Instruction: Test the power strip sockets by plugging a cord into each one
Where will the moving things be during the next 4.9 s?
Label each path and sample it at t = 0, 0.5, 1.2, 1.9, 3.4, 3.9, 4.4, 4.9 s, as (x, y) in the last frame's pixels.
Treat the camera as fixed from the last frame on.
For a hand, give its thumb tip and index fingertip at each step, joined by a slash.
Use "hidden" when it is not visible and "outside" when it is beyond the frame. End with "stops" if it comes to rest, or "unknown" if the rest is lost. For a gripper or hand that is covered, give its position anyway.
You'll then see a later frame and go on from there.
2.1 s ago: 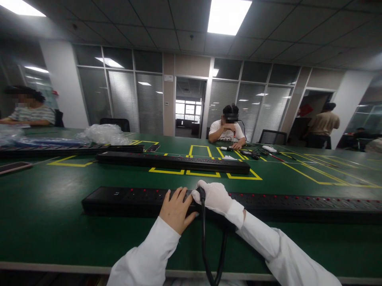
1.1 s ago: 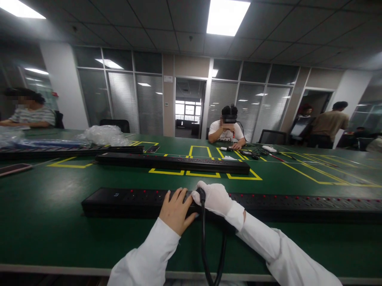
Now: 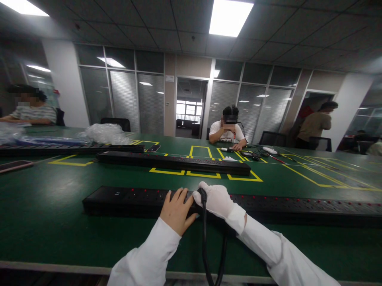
long black power strip: (251, 205) (251, 205) (251, 204) (251, 205) (260, 203) stops
black power cord with plug: (204, 199) (204, 200) (204, 199) (205, 199) (222, 186) (225, 189) (217, 198) (216, 204)
right hand: (198, 191)/(202, 188) (198, 191)/(202, 189) (198, 191)/(201, 189) (198, 191)/(201, 189) (206, 181)/(208, 190) (215, 182)/(218, 186) (207, 192)/(210, 191) (209, 199)/(210, 195)

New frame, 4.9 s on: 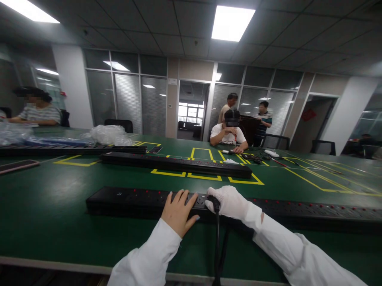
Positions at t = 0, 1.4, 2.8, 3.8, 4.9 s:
long black power strip: (263, 207) (249, 207) stops
black power cord with plug: (217, 207) (201, 204) stops
right hand: (210, 201)/(211, 197) (192, 201)/(199, 192) (196, 197)/(199, 193) stops

